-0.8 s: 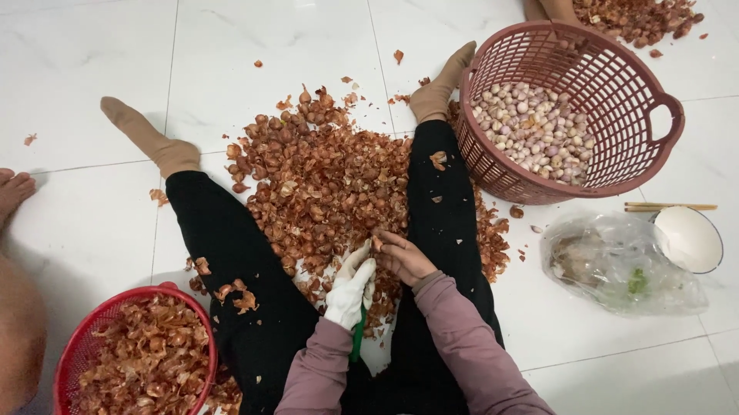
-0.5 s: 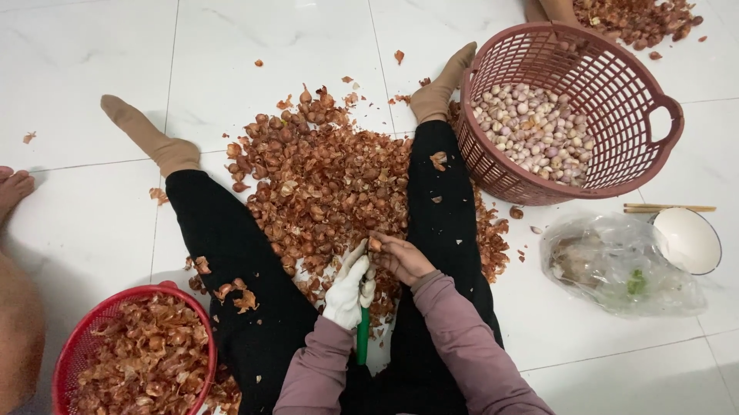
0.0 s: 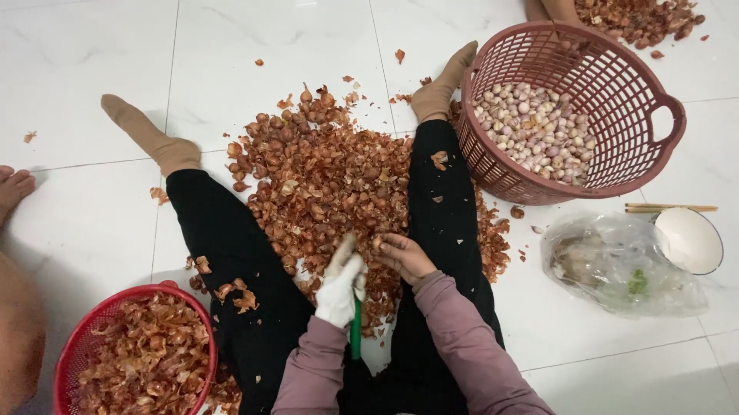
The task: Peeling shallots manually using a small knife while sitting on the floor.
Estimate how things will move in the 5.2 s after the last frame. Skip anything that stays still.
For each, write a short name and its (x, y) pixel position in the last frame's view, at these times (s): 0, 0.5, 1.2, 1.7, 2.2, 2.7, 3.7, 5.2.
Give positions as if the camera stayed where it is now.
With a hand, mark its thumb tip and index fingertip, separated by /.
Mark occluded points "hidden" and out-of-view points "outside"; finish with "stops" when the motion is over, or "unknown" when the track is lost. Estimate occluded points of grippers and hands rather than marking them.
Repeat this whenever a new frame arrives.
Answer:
small knife with green handle: (356, 302) (371, 309) (360, 307) (364, 310) (361, 313) (366, 312) (365, 307) (345, 296)
left hand: (359, 257)/(350, 237) (371, 257)/(367, 248) (362, 257)/(355, 242) (372, 265)/(363, 240) (368, 265)/(365, 244) (372, 266)/(366, 243) (370, 260)/(362, 240) (327, 252)/(329, 240)
right hand: (380, 245)/(376, 237) (374, 256)/(376, 253) (381, 247)/(377, 238) (379, 249)/(374, 237) (378, 253)/(375, 239) (381, 249)/(379, 239) (379, 245)/(379, 231) (369, 232)/(369, 211)

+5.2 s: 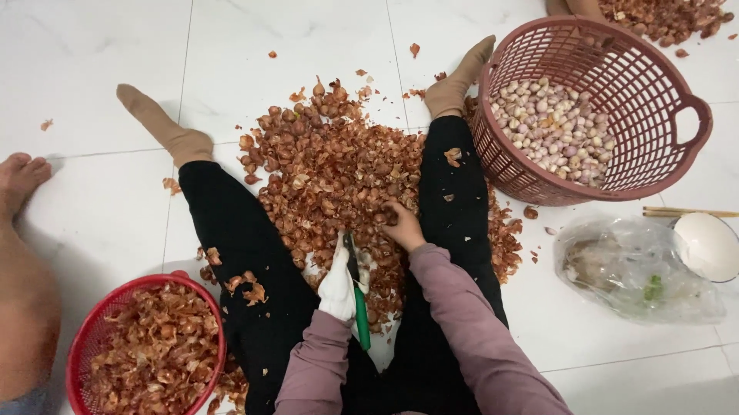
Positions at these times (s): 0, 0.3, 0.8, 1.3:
small knife with green handle: (357, 290) (370, 304) (314, 276) (343, 295)
small shallot: (385, 217) (387, 237) (353, 249) (366, 241)
left hand: (340, 245)/(341, 233) (382, 265)/(370, 237) (292, 239)/(283, 222) (338, 251)/(326, 228)
right hand: (382, 227)/(382, 205) (385, 247)/(387, 230) (361, 263)/(351, 257) (360, 249)/(364, 234)

